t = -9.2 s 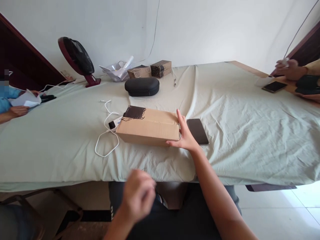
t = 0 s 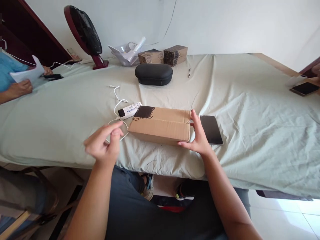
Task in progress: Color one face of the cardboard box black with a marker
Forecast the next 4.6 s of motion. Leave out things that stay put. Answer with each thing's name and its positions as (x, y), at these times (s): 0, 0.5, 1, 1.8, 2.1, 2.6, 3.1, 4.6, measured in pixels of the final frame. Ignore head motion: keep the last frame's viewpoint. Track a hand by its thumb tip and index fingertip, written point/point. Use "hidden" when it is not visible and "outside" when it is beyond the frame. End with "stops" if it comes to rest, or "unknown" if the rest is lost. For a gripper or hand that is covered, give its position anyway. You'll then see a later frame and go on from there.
cardboard box with black-colored corner: (160, 125) (169, 115) (170, 115) (166, 106) (158, 126) (161, 119) (161, 120) (153, 118)
black marker: hidden hidden hidden hidden (190, 115) (190, 120) (191, 116) (193, 131)
black marker cap: hidden hidden hidden hidden (191, 110) (191, 113) (188, 109) (187, 127)
left hand: (114, 128)/(119, 121) (132, 104)/(143, 103) (141, 118)/(139, 101) (146, 124)/(135, 110) (147, 135)/(137, 114) (154, 136)/(132, 98) (155, 137)/(134, 99) (151, 129)/(124, 95)
right hand: (177, 144)/(192, 109) (176, 140)/(207, 111) (183, 140)/(215, 104) (181, 135)/(182, 114) (175, 139)/(177, 116) (182, 133)/(181, 130) (192, 118)/(189, 124) (196, 135)/(187, 122)

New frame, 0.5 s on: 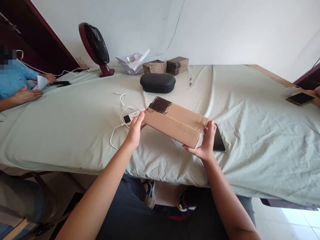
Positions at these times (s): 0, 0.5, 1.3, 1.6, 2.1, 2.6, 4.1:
cardboard box with black-colored corner: (175, 123) (175, 123) (172, 115) (165, 133) (168, 127) (168, 128) (161, 126)
black marker: hidden hidden hidden (194, 123) (192, 127) (194, 124) (197, 138)
black marker cap: hidden hidden hidden (195, 119) (194, 121) (191, 117) (191, 135)
left hand: (142, 112)/(150, 111) (149, 125)/(146, 109) (155, 132)/(145, 118) (157, 142)/(147, 123) (161, 143)/(142, 108) (162, 144)/(145, 109) (159, 136)/(135, 104)
right hand: (181, 147)/(210, 121) (189, 147)/(217, 114) (186, 142)/(186, 121) (180, 146)/(182, 124) (186, 139)/(184, 137) (195, 126)/(192, 132) (199, 143)/(191, 129)

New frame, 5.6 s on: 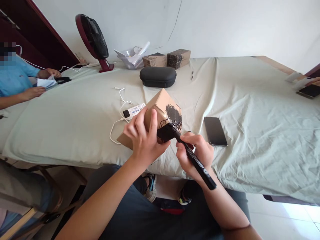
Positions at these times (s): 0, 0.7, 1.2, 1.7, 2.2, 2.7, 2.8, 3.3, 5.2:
cardboard box with black-colored corner: (153, 120) (161, 119) (158, 111) (153, 113) (156, 108) (156, 106) (156, 106) (156, 106) (161, 104)
black marker: (194, 160) (214, 136) (185, 157) (226, 138) (191, 135) (185, 144) (189, 143) (198, 149) (184, 140)
black marker cap: hidden (188, 134) (188, 134) (188, 134) (188, 134) (175, 137) (171, 135) (167, 140) hidden
left hand: (173, 135)/(155, 109) (166, 137)/(154, 108) (168, 136)/(136, 101) (160, 128)/(127, 100) (152, 120)/(134, 100) (176, 141)/(180, 136) (173, 139)/(176, 132) (168, 135)/(167, 140) (141, 114)/(130, 99)
right hand: (177, 143)/(178, 143) (199, 128)/(200, 132) (169, 150)/(171, 149) (223, 126)/(208, 122) (193, 138)/(183, 131) (174, 143)/(173, 134) (176, 144)/(176, 133) (185, 144)/(177, 143) (180, 131)/(181, 115)

